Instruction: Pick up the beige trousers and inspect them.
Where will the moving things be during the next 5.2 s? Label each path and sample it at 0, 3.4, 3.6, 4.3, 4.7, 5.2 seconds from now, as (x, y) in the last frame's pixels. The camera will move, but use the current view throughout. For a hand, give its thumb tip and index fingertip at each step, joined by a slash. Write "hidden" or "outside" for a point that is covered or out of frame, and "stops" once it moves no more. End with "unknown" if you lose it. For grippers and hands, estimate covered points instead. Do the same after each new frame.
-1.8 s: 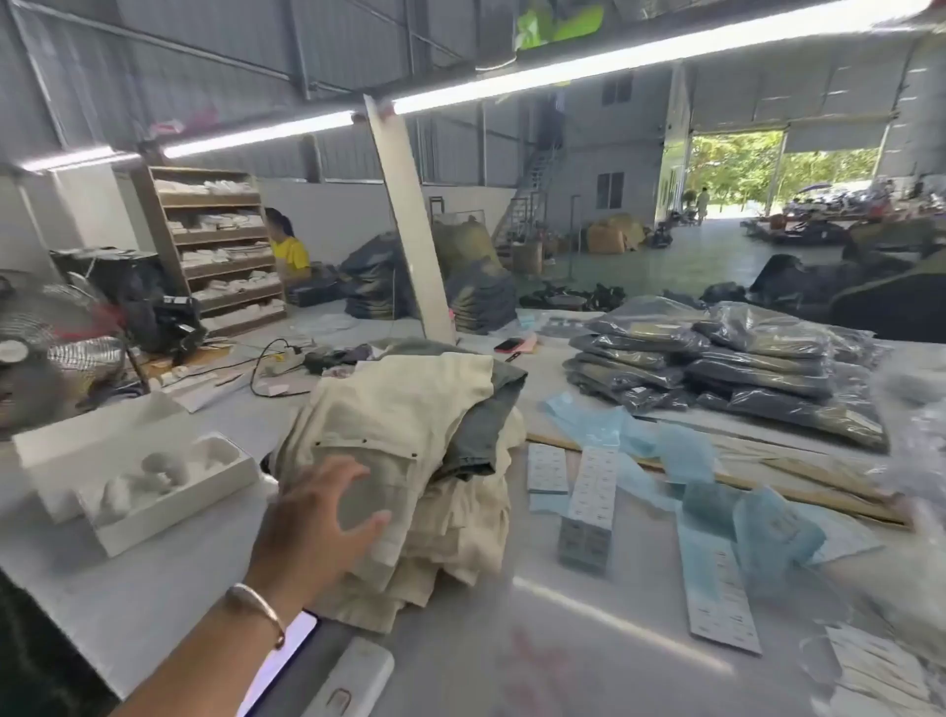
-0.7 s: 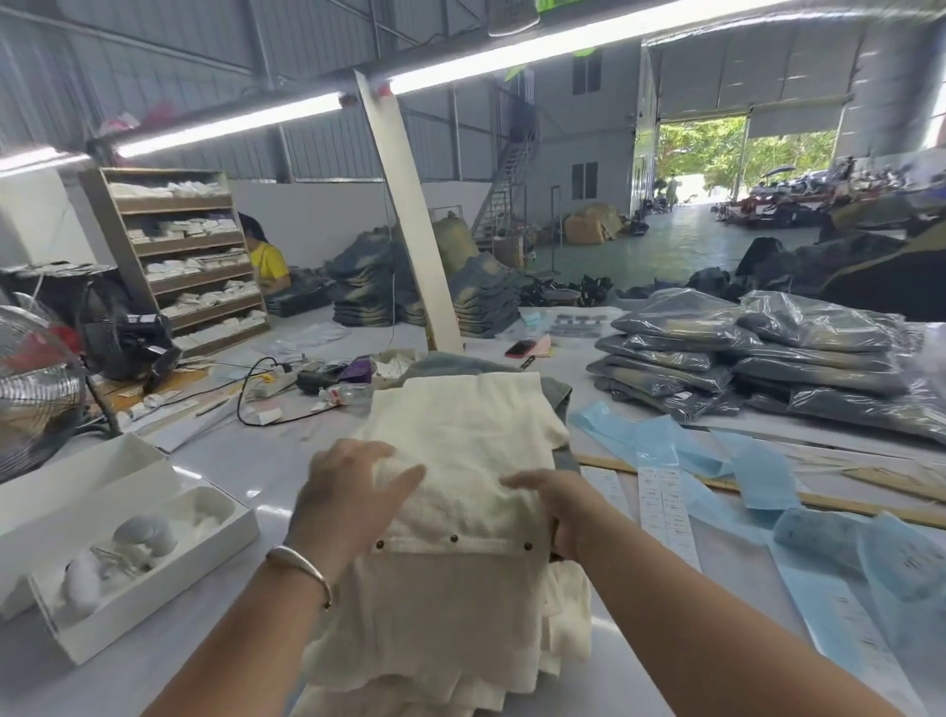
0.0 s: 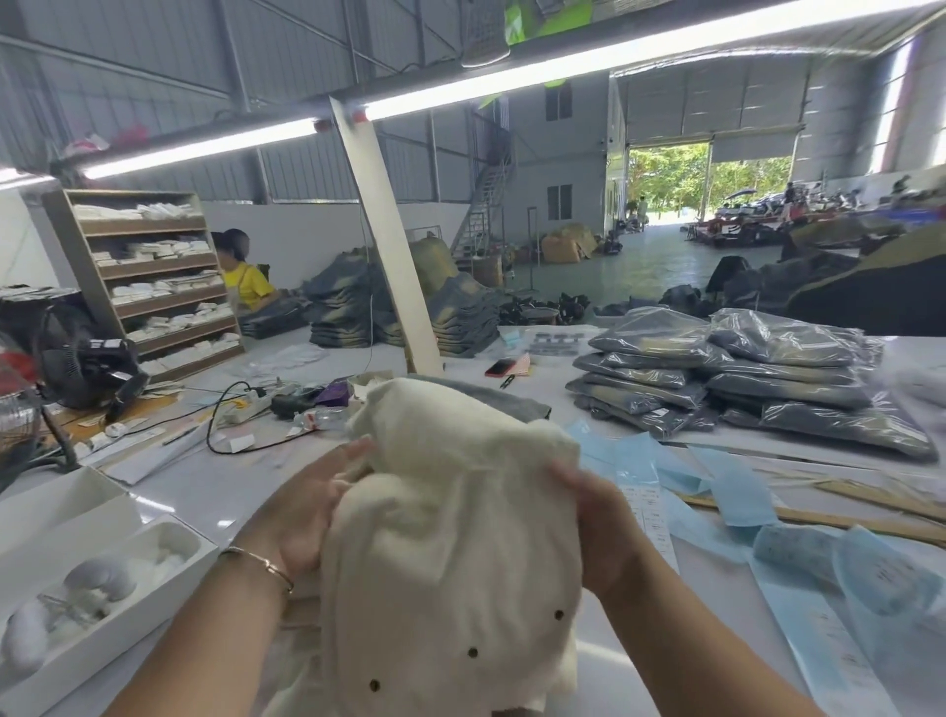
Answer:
beige trousers: (451, 547) hidden outside outside outside outside

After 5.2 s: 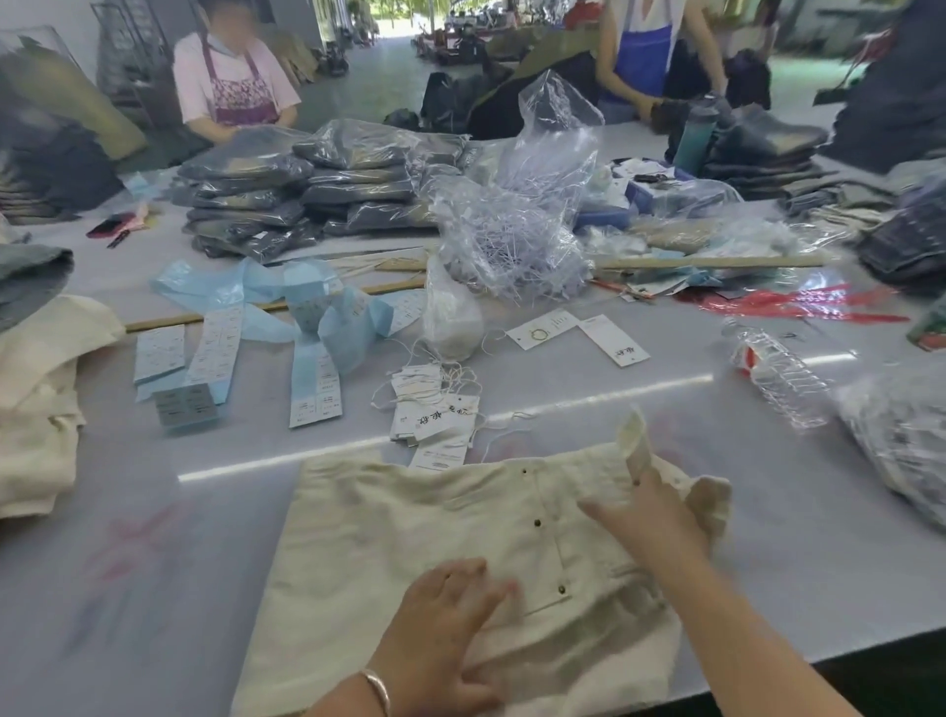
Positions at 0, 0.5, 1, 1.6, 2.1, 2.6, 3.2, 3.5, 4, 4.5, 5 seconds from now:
beige trousers: (480, 569) (470, 545) (474, 561) (480, 546) (472, 543) (461, 549) (464, 548) (467, 554) (482, 553) (491, 546) (464, 564)
left hand: (499, 702)/(514, 593) (521, 591)/(504, 542) (497, 473)/(512, 473) (472, 446)/(464, 430) (562, 497)/(553, 494) (540, 528)/(527, 506) (548, 524)/(568, 508) (553, 535)/(559, 509) (537, 502)/(549, 486) (533, 502)/(528, 461) (320, 444)/(317, 464)
right hand: (583, 493)/(633, 479) (549, 486)/(550, 425) (583, 515)/(582, 484) (578, 461)/(573, 461) (600, 505)/(583, 451) (558, 509)/(536, 497) (570, 541)/(561, 515) (571, 540)/(558, 514) (573, 521)/(558, 491) (599, 482)/(595, 481) (403, 470)/(393, 469)

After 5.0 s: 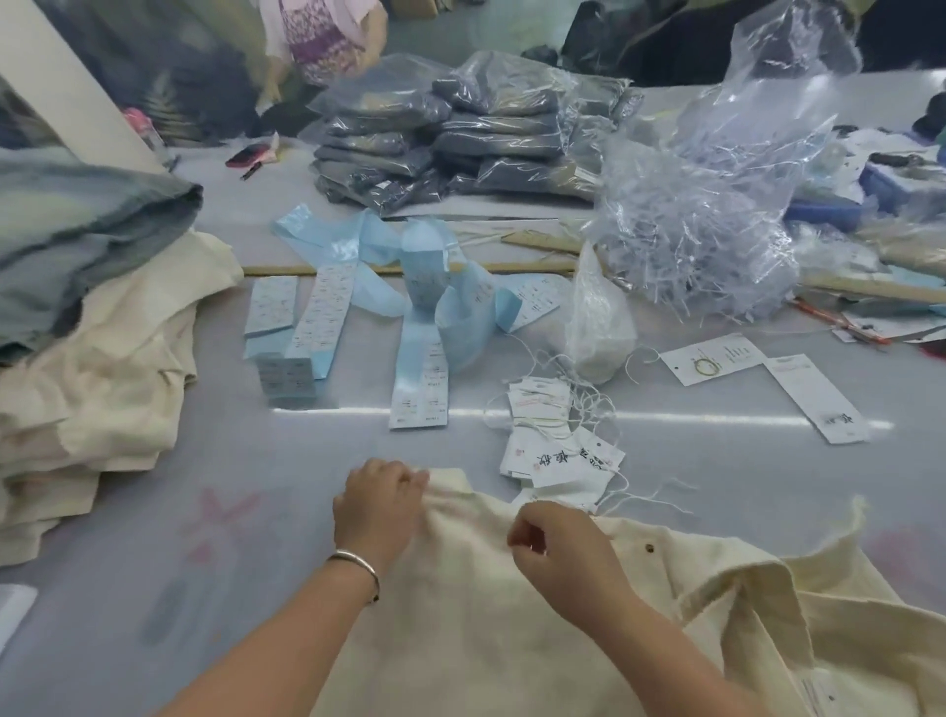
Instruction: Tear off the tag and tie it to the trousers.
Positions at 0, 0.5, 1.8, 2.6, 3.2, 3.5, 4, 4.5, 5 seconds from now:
beige trousers: (554, 628) (506, 590) stops
blue backing strip of stickers: (322, 318) (322, 318) (322, 318) (328, 336) (329, 332) (329, 332) (331, 331) (338, 333) (346, 326)
small white printed sticker: hidden hidden hidden (343, 374) (354, 384) (353, 380) (348, 378) (332, 367) (323, 418)
left hand: (420, 469)/(413, 493) (416, 403)/(398, 388) (290, 376)/(246, 361) (329, 380)/(322, 353) (345, 368)/(343, 358) (341, 364)/(340, 359) (342, 362)/(344, 356) (322, 368)/(320, 370) (309, 414)/(309, 410)
right hand: (521, 545)/(510, 546) (448, 415)/(437, 408) (383, 400)/(371, 389) (331, 376)/(326, 348) (357, 364)/(333, 358) (354, 362)/(325, 359) (344, 321)/(318, 367) (355, 350)/(349, 353) (371, 354)/(403, 348)

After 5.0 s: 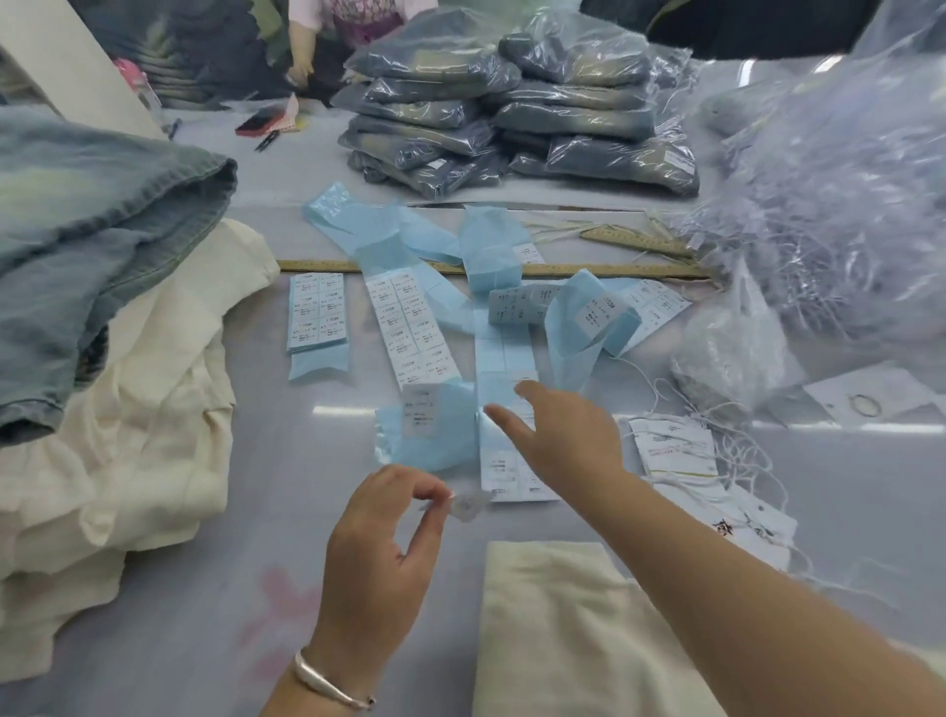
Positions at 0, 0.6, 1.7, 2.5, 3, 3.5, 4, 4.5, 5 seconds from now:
small white printed sticker: (464, 506) (681, 672) (739, 692) outside outside outside outside outside outside
white hang tag with black characters: hidden hidden (736, 572) (904, 695) outside outside outside outside outside
left hand: (442, 499)/(443, 494) (692, 574)/(729, 566) (704, 553)/(733, 547) (764, 590)/(841, 596) outside outside outside outside outside
right hand: (491, 398)/(518, 383) (731, 600)/(719, 547) (734, 590)/(711, 551) outside outside outside outside outside outside

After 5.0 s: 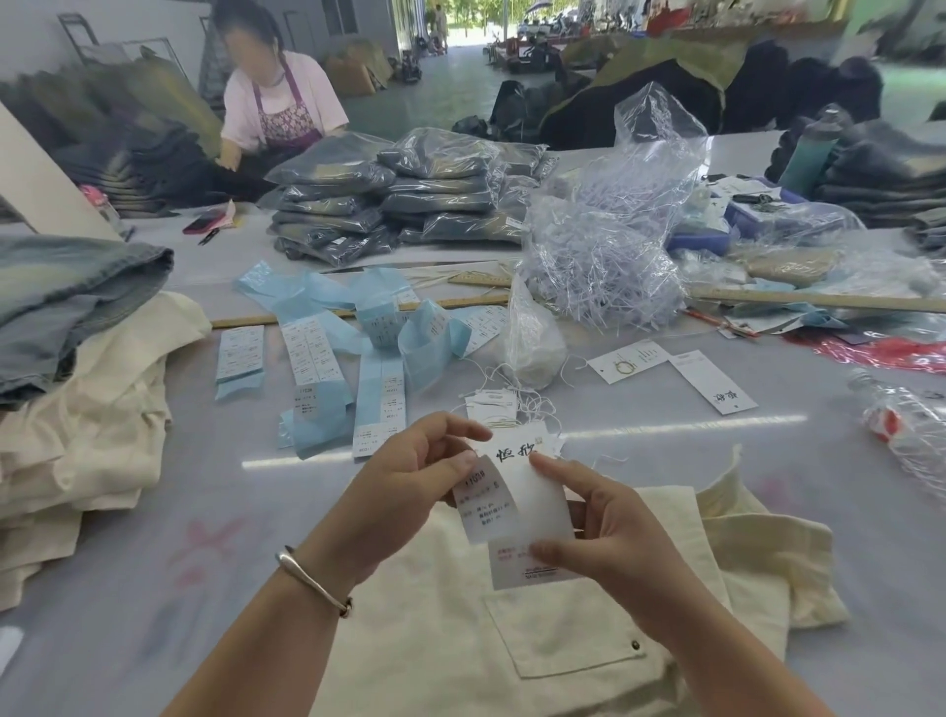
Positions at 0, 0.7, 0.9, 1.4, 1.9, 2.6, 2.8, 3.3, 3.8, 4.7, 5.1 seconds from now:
small white printed sticker: (485, 500) (506, 501) (517, 481) (524, 475) (526, 517) (532, 558) (501, 562) (465, 505) (465, 503) (463, 515) hidden
white hang tag with black characters: (528, 506) (518, 519) (526, 495) (527, 494) (550, 507) (534, 545) (509, 558) (467, 496) (465, 501) (463, 510) (468, 539)
thin white tag string: hidden hidden hidden hidden hidden hidden hidden (560, 467) (549, 480) (584, 437) (541, 393)
left hand: (473, 456)/(493, 441) (530, 513)/(535, 424) (553, 510)/(545, 397) (556, 514)/(539, 477) (559, 539)/(553, 511) (548, 502)/(550, 523) (512, 503)/(508, 546) (473, 489)/(443, 432) (472, 491)/(478, 467) (471, 505)/(463, 449) unknown
right hand: (526, 554)/(523, 460) (513, 562)/(516, 450) (517, 545)/(527, 437) (522, 525)/(534, 438) (524, 502)/(571, 393) (550, 459)/(553, 419) (542, 488)/(543, 445) (580, 465)/(565, 454) (542, 473)/(546, 472) (595, 414)/(587, 413) (544, 385)/(529, 382)

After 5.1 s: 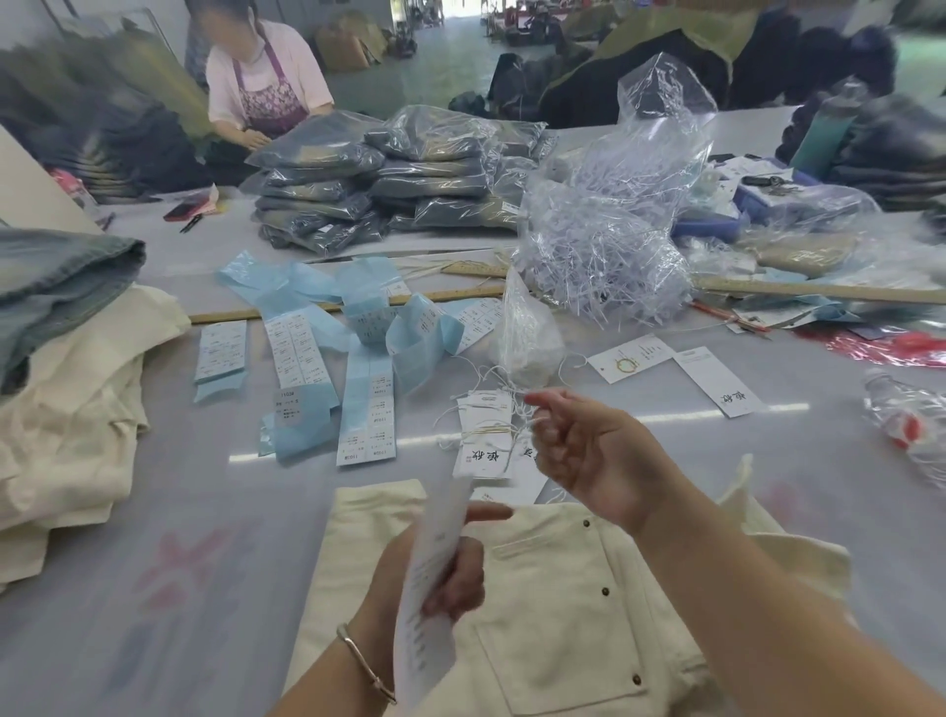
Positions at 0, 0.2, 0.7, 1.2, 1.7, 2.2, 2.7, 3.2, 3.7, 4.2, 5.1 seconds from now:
beige trousers: (547, 614) (547, 614) (547, 614) (547, 614) (547, 614) (547, 614) (547, 614) (547, 614) (547, 614) (547, 614) (577, 638)
small white printed sticker: hidden hidden hidden hidden hidden (489, 662) (515, 633) (543, 665) hidden hidden hidden
white hang tag with black characters: (452, 582) (454, 615) (513, 658) outside (520, 703) (491, 658) (517, 628) (543, 661) (532, 577) (678, 659) outside
thin white tag string: (535, 414) (511, 475) (560, 559) (590, 585) (607, 577) (564, 589) (553, 538) (594, 602) (575, 574) (758, 568) (726, 663)
right hand: (538, 405)/(522, 400) (514, 466)/(509, 462) (554, 584)/(546, 578) (549, 616)/(562, 613) (588, 597)/(583, 596) (556, 591)/(566, 624) (553, 541)/(542, 552) (563, 532)/(563, 554) (563, 556)/(555, 548) (759, 565)/(756, 584) (730, 677)/(731, 703)

